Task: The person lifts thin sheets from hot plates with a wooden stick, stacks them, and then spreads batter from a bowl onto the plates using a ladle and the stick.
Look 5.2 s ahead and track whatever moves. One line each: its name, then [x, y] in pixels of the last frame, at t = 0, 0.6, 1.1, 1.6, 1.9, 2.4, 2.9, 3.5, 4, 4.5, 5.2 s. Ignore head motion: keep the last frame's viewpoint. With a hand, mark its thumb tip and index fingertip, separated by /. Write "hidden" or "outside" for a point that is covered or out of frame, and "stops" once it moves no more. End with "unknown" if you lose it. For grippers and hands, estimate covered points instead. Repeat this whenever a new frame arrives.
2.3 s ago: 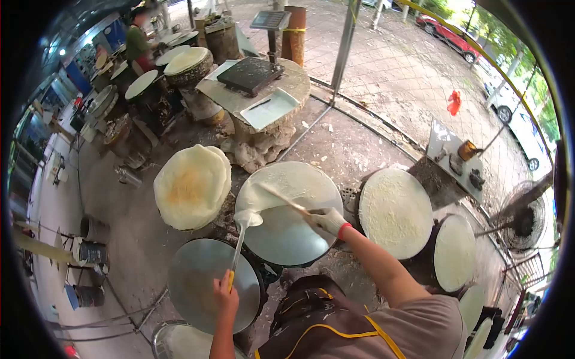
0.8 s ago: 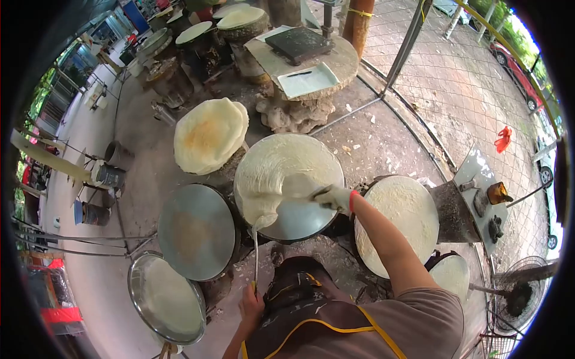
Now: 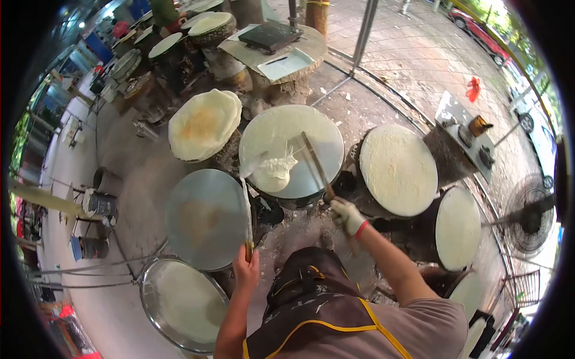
metal ladle with yellow handle: [247, 205] [166, 255] [182, 259] [248, 248] [283, 235] [277, 226] [280, 228] [284, 214] [290, 186] [266, 232] [203, 208]
wooden spreading stick: [325, 184] [270, 210] [304, 206] [327, 204] [332, 193] [333, 170] [333, 174] [328, 163] [336, 191] [345, 188] [253, 206]
left hand: [254, 253]/[248, 245] [187, 294]/[185, 287] [203, 301]/[201, 295] [265, 291]/[267, 282] [301, 280]/[299, 273] [288, 268]/[287, 260] [286, 258]/[287, 254] [295, 237]/[293, 243] [294, 216]/[295, 217] [272, 256]/[274, 262] [217, 233]/[215, 232]
right hand: [333, 200]/[328, 199] [268, 218]/[273, 215] [300, 208]/[303, 207] [337, 220]/[337, 218] [344, 205]/[343, 203] [336, 179]/[334, 172] [334, 180]/[332, 177] [336, 169]/[331, 168] [342, 198]/[337, 193] [350, 206]/[347, 200] [262, 223]/[260, 214]

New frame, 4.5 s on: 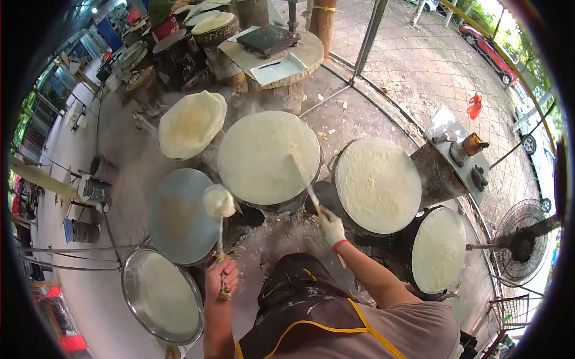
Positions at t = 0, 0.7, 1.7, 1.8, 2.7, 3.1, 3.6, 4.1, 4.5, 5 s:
metal ladle with yellow handle: [220, 235] [176, 205] [149, 212] [145, 214] [145, 248] [135, 272] [147, 310] [162, 317] [167, 316] [163, 325]
wooden spreading stick: [314, 199] [222, 208] [182, 218] [177, 215] [166, 213] [168, 221] [193, 223] [197, 214] [202, 212] [205, 266]
left hand: [223, 258]/[224, 264] [186, 231]/[185, 229] [149, 242]/[143, 228] [146, 247]/[141, 232] [151, 280]/[142, 268] [153, 287]/[150, 282] [166, 317]/[163, 314] [179, 322]/[177, 319] [185, 326]/[184, 322] [175, 338]/[177, 334]
right hand: [317, 218]/[316, 212] [228, 226]/[228, 216] [186, 225]/[191, 221] [182, 223]/[185, 221] [174, 218]/[179, 219] [177, 222]/[178, 221] [199, 210]/[199, 212] [200, 202]/[202, 204] [203, 211]/[208, 211] [212, 276]/[212, 274]

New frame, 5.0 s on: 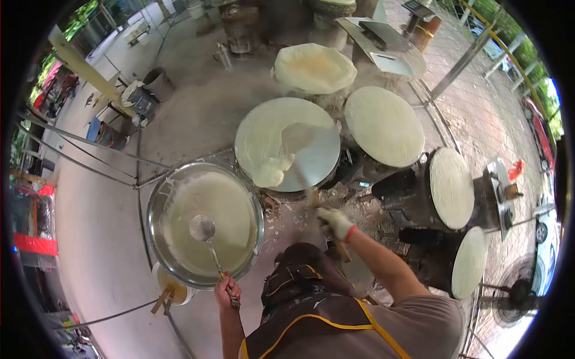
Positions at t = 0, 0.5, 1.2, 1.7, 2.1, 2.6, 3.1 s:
metal ladle with yellow handle: [214, 258] [200, 278] [238, 270] [287, 248] [272, 235] [268, 226] [292, 218]
wooden spreading stick: [313, 197] [260, 201] [302, 212] [341, 172] [345, 158] [326, 169] [343, 145]
left hand: [225, 278]/[228, 273] [208, 299]/[211, 294] [247, 292]/[251, 284] [295, 275]/[299, 267] [282, 262]/[283, 256] [270, 254]/[273, 250] [292, 244]/[301, 242]
right hand: [319, 210]/[315, 209] [265, 217]/[271, 213] [310, 226]/[309, 223] [346, 188]/[346, 185] [349, 166]/[349, 163] [328, 176]/[327, 170] [343, 155]/[342, 153]

